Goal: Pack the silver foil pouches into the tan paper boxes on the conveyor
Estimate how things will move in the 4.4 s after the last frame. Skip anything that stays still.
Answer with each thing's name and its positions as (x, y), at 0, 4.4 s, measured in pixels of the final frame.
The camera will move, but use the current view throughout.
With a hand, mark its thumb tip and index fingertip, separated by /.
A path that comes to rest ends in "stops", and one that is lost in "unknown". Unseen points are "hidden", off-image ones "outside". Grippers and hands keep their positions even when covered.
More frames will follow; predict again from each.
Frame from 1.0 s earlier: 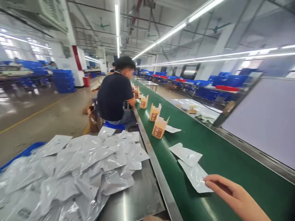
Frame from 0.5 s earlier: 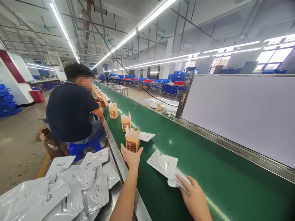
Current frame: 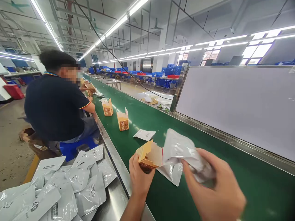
left hand: (151, 164)/(139, 154) (139, 157)/(125, 150)

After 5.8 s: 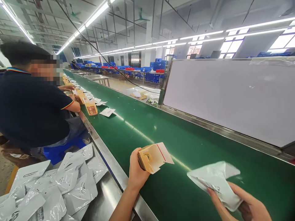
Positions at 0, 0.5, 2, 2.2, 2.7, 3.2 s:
tan paper box: (153, 158) (152, 164) hidden hidden hidden hidden
tan paper box: (91, 108) (91, 108) (91, 108) (91, 108) (98, 118) hidden
silver foil pouch: hidden hidden hidden (114, 123) (115, 123) (153, 112)
left hand: (153, 166)/(142, 149) (150, 170)/(144, 159) unknown

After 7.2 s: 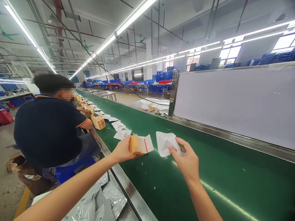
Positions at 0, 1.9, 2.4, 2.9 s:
tan paper box: hidden (100, 132) (107, 132) (139, 138)
silver foil pouch: hidden (161, 160) (167, 167) (171, 141)
left hand: (137, 156)/(135, 141) (130, 166)/(127, 166) (110, 134)/(97, 129) (132, 147)/(131, 135)
right hand: (170, 147)/(174, 141) (164, 166)/(161, 156) (170, 170)/(168, 163) (174, 148)/(173, 149)

